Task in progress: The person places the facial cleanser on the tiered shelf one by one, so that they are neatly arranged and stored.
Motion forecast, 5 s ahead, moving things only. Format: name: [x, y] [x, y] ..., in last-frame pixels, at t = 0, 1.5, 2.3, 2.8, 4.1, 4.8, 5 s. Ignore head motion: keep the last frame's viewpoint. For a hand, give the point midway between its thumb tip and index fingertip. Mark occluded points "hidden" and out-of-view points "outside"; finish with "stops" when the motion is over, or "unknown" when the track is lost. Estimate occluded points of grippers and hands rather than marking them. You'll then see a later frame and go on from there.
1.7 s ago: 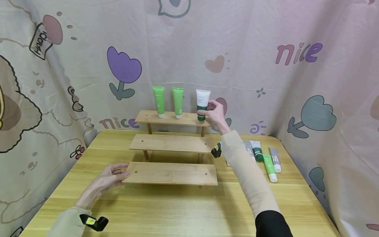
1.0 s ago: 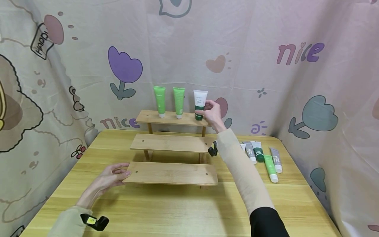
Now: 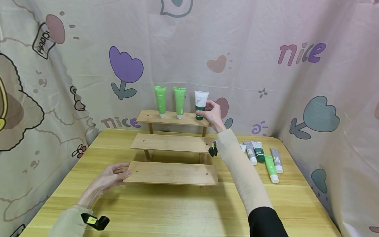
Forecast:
right hand: [195, 108] [204, 112] [250, 152] [269, 170] [273, 177] stops

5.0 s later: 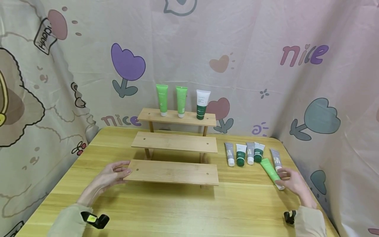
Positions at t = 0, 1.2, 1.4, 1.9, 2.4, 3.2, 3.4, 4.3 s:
light green cleanser tube: [271, 172] [275, 169] [274, 165] [269, 157] [263, 148] [248, 135] [243, 133] [229, 124]
right hand: [275, 178] [281, 178] [280, 175] [273, 167] [264, 158] [244, 144] [240, 141] [223, 134]

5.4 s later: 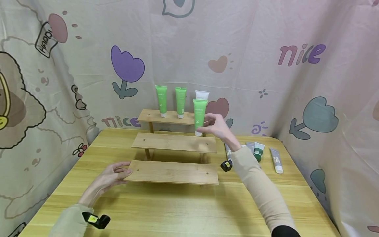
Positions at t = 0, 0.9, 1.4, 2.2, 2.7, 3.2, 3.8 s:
light green cleanser tube: [200, 117] [182, 117] [173, 118] [162, 122] [160, 125] stops
right hand: [194, 125] [176, 127] [167, 128] [157, 131] [155, 132] stops

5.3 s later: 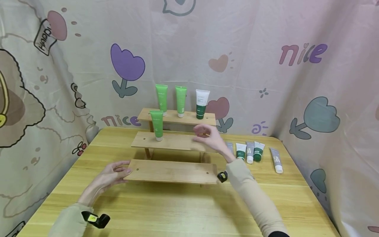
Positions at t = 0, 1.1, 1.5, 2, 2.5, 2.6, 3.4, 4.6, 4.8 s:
right hand: [190, 135] [271, 162] [273, 165] [274, 166] [276, 166] [276, 166] [278, 167] stops

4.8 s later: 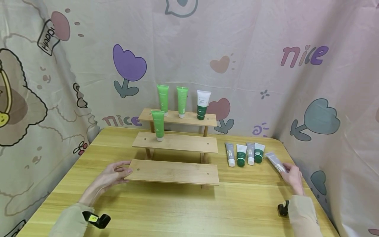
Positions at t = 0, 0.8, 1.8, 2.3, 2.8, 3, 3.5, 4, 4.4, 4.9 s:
gray cleanser tube: [277, 164] [275, 155] [263, 146] [256, 143] [248, 138] [246, 135] [238, 130] [229, 126] [222, 124] [212, 122]
right hand: [282, 170] [277, 163] [261, 153] [253, 149] [244, 144] [241, 143] [233, 137] [223, 132] [215, 130] [206, 129]

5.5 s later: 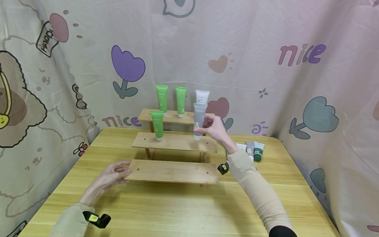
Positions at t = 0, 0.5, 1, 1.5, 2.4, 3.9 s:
gray cleanser tube: [199, 120] [191, 122] [186, 124] [183, 125] [179, 126] [179, 126]
right hand: [192, 126] [185, 128] [180, 129] [176, 129] stops

